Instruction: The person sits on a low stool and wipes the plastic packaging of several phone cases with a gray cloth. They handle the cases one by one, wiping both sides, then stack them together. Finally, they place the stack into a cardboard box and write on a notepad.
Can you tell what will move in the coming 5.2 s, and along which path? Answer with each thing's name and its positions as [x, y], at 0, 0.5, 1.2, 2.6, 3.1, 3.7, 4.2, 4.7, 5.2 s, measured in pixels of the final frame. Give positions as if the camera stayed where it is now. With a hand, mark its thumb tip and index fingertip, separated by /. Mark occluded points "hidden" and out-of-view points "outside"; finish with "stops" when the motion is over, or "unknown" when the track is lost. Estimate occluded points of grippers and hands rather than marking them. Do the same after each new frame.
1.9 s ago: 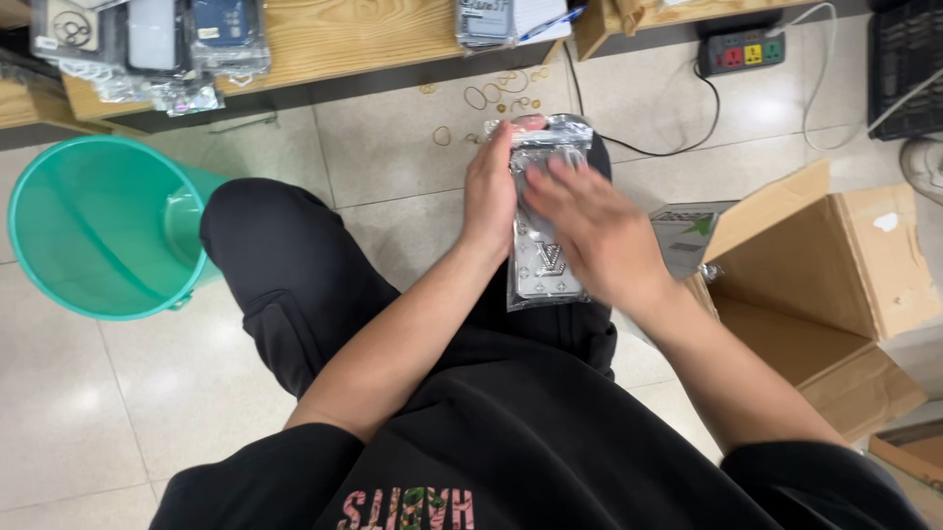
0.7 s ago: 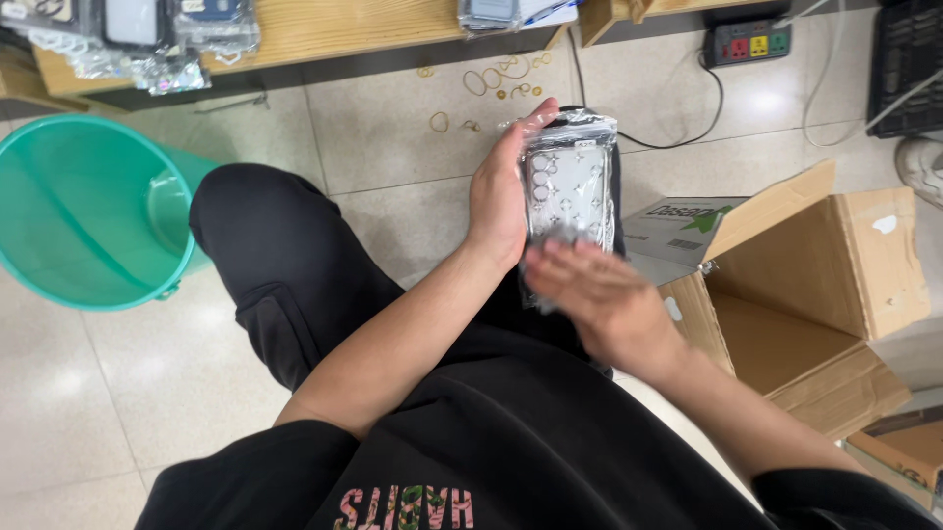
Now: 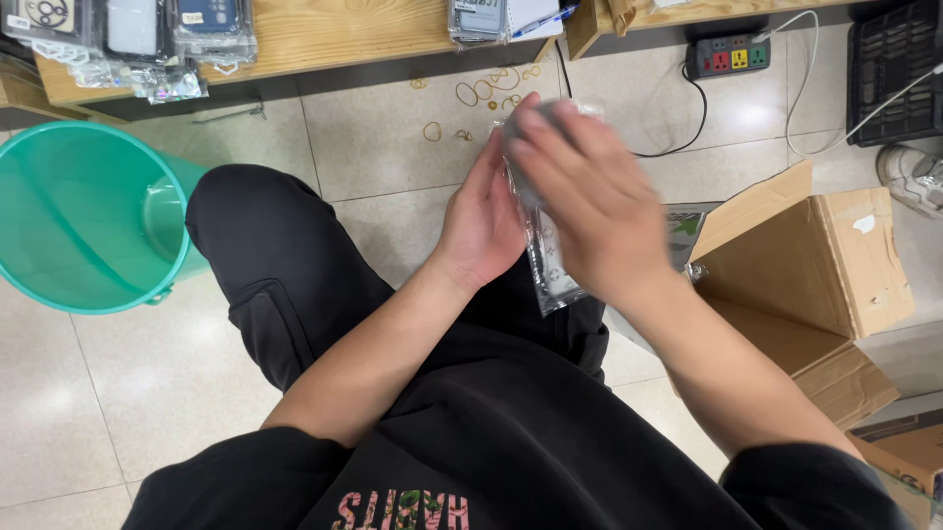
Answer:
gray cloth: [530, 130] [547, 270] [548, 247] [380, 65] [351, 157] [428, 92] [374, 24] stops
bagged LV-pattern phone case: [548, 236] [559, 191] [514, 226] hidden [406, 131] [376, 163] [377, 140] [415, 76] outside
left hand: [504, 140]/[542, 108] [484, 137]/[515, 109] [513, 183]/[503, 178] [401, 150]/[395, 101] [395, 162]/[396, 125] [379, 135]/[367, 115] [380, 106]/[374, 109] [384, 56]/[369, 76] [414, 52]/[408, 74]
right hand: [557, 177]/[520, 152] [558, 309]/[532, 302] [546, 293]/[543, 263] [364, 101]/[366, 29] [347, 185]/[314, 147] [420, 69]/[441, 76] [363, 13]/[408, 38] [441, 98]/[450, 75] outside

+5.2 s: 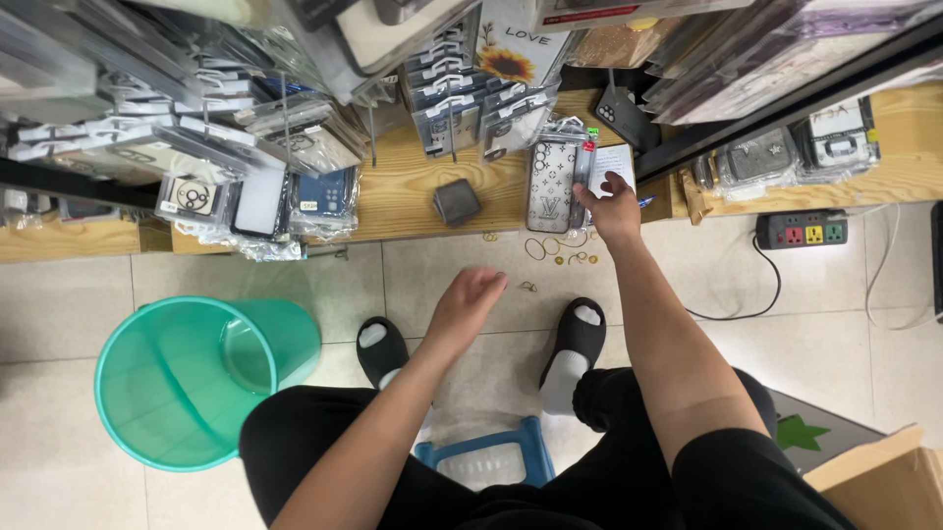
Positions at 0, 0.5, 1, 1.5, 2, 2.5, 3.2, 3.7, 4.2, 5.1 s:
bagged LV-pattern phone case: [554, 183] [555, 179] [553, 199] [555, 386] [477, 514] outside hidden hidden hidden [495, 461]
stack of bagged phone cases: [581, 174] [566, 178] [559, 198] [563, 374] [509, 499] [502, 513] [449, 438] [464, 413] [508, 430] [530, 435]
left hand: [510, 278]/[495, 276] [577, 174]/[540, 194] [589, 207]/[553, 204] [559, 335]/[551, 320] [459, 442]/[524, 427] [435, 451]/[534, 447] [415, 297]/[451, 336] [407, 357]/[447, 389] [445, 409]/[494, 434] [486, 412]/[539, 386]
right hand: [575, 188]/[611, 178] [560, 193]/[596, 191] [551, 220]/[575, 198] [537, 376]/[588, 301] outside/[558, 514] [629, 385]/[621, 369] [578, 274]/[580, 277] [559, 247]/[564, 242] [574, 231]/[568, 234] [575, 407]/[568, 394]

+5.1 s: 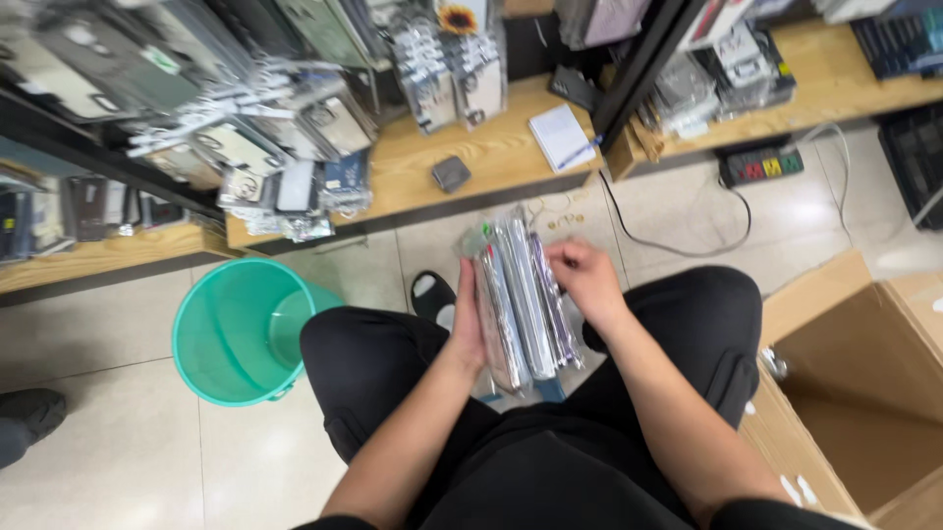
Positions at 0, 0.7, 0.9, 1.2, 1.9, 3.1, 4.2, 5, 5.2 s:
bagged LV-pattern phone case: [492, 324] [506, 350] [503, 344] [498, 343] [476, 413] [445, 418] [504, 406] [531, 427] [517, 386]
stack of bagged phone cases: [520, 306] [528, 333] [526, 328] [520, 325] [515, 382] [483, 394] [530, 414] [552, 395] [517, 365]
yellow rubber band: hidden hidden hidden hidden [550, 266] [566, 334] [570, 418] [526, 377] [516, 368]
left hand: [472, 261]/[520, 264] [477, 293]/[512, 309] [474, 287]/[514, 306] [467, 290]/[514, 298] [491, 328]/[536, 331] [505, 354]/[523, 370] [528, 321]/[555, 325] [541, 337]/[537, 332] [495, 319]/[498, 312]
right hand: [549, 272]/[542, 262] [542, 305]/[539, 306] [540, 304]/[536, 308] [545, 304]/[541, 305] [566, 231]/[520, 235] [624, 264]/[535, 224] [578, 465]/[507, 384] [542, 448]/[531, 439] [602, 345]/[591, 296]

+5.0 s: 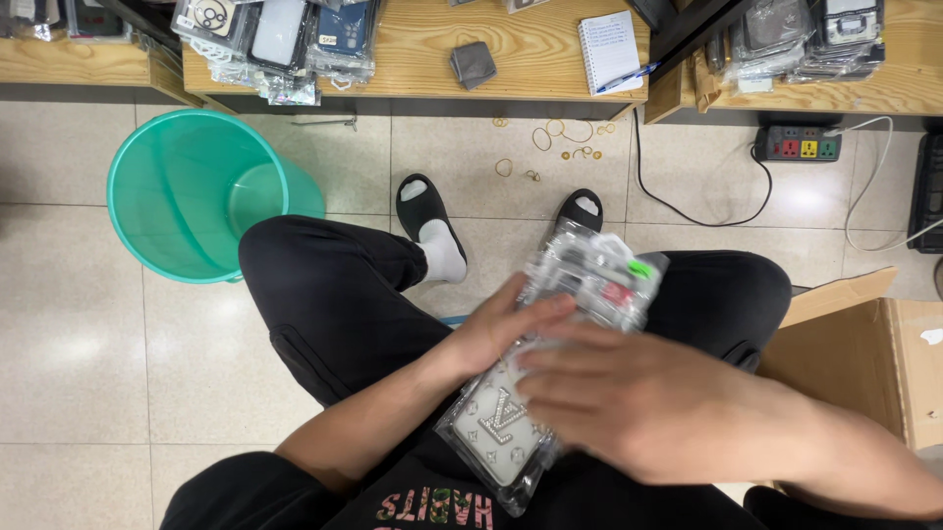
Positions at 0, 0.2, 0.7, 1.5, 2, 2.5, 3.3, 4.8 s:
bagged LV-pattern phone case: [522, 389] [517, 343] [529, 360] [509, 350] [478, 370] [500, 362] [495, 367] hidden
stack of bagged phone cases: [553, 361] [522, 321] [535, 333] [521, 329] [514, 366] [548, 344] [545, 361] [523, 281]
yellow rubber band: [529, 337] [520, 324] [517, 335] [510, 354] [514, 382] [546, 373] [541, 375] hidden
left hand: [567, 307]/[545, 282] [515, 268]/[511, 253] [538, 358]/[542, 285] [508, 272]/[514, 253] [471, 270]/[539, 277] [511, 292]/[544, 315] [511, 322]/[546, 332] [442, 279]/[484, 237]
right hand: [554, 445]/[538, 424] [652, 348]/[649, 281] [519, 371]/[593, 252] [555, 379]/[581, 238] [526, 295]/[439, 267] [629, 224]/[511, 171] [538, 297]/[472, 250] [488, 459]/[448, 333]

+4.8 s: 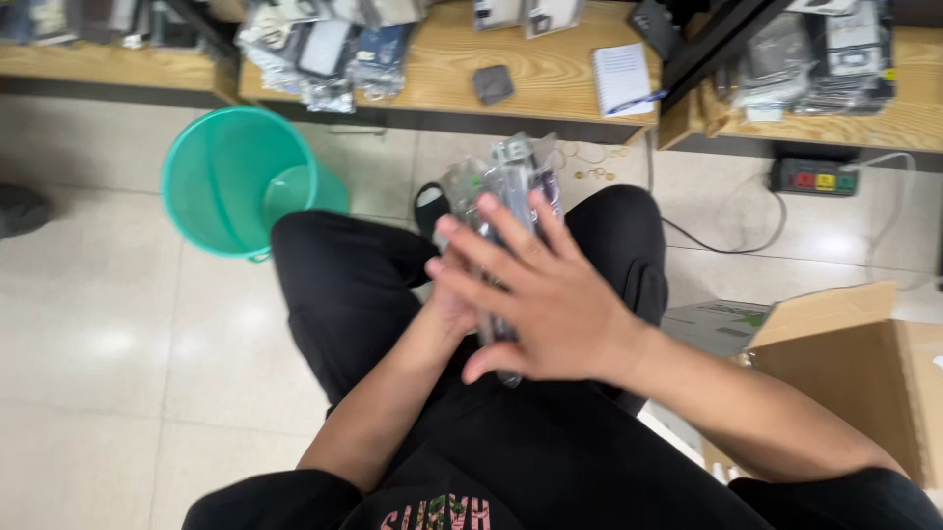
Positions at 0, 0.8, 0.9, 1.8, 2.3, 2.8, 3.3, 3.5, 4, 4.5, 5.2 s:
bagged LV-pattern phone case: hidden hidden hidden [480, 313] [471, 242] [461, 69] [464, 84] [473, 93] [470, 92] [462, 79] [455, 81]
stack of bagged phone cases: [508, 243] [525, 290] [530, 258] [527, 299] [508, 217] [499, 58] [493, 74] [500, 82] [499, 79] [495, 66] [490, 69]
yellow rubber band: hidden hidden hidden [519, 309] [513, 223] [499, 64] [493, 80] [500, 93] [506, 82] [501, 73] [497, 73]
left hand: [439, 248]/[480, 213] [462, 287]/[486, 225] [473, 309]/[482, 241] [448, 267]/[530, 268] [446, 195]/[540, 198] [457, 18]/[521, 29] [456, 40]/[497, 70] [461, 44]/[488, 75] [499, 88]/[496, 78] [490, 80]/[500, 67] [479, 74]/[491, 61]
right hand: [461, 394]/[430, 269] [467, 446]/[429, 310] [458, 393]/[441, 262] [616, 412]/[640, 247] [570, 303]/[582, 224] [544, 124]/[559, 51] [527, 127]/[539, 73] [530, 130]/[545, 85] [535, 126]/[546, 80] [536, 118]/[542, 70] [560, 134]/[547, 89]

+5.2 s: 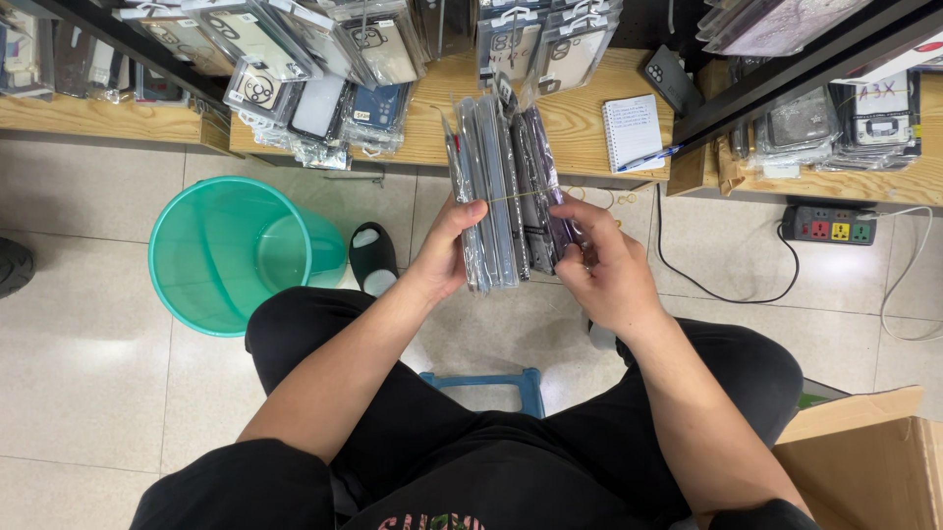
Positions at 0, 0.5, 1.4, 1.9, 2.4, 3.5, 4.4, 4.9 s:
bagged LV-pattern phone case: [464, 203] [461, 203] [472, 207] [482, 211] [485, 211] [515, 235] [521, 397] [520, 442]
stack of bagged phone cases: [502, 191] [504, 192] [504, 191] [512, 197] [517, 196] [519, 217] [528, 373] [528, 411]
yellow rubber band: [510, 196] [507, 193] [512, 200] [520, 207] [519, 206] [516, 245] [549, 411] hidden
left hand: [492, 206]/[503, 176] [489, 208]/[500, 184] [504, 207]/[499, 179] [520, 221]/[502, 185] [514, 223]/[502, 188] [507, 196]/[488, 173] [540, 384]/[517, 315] [533, 464]/[504, 360]
right hand: [576, 259]/[564, 216] [559, 256]/[568, 233] [526, 278]/[542, 245] [521, 277]/[543, 215] [516, 288]/[528, 215] [544, 235]/[575, 158] [566, 323]/[502, 284] [748, 330]/[616, 231]

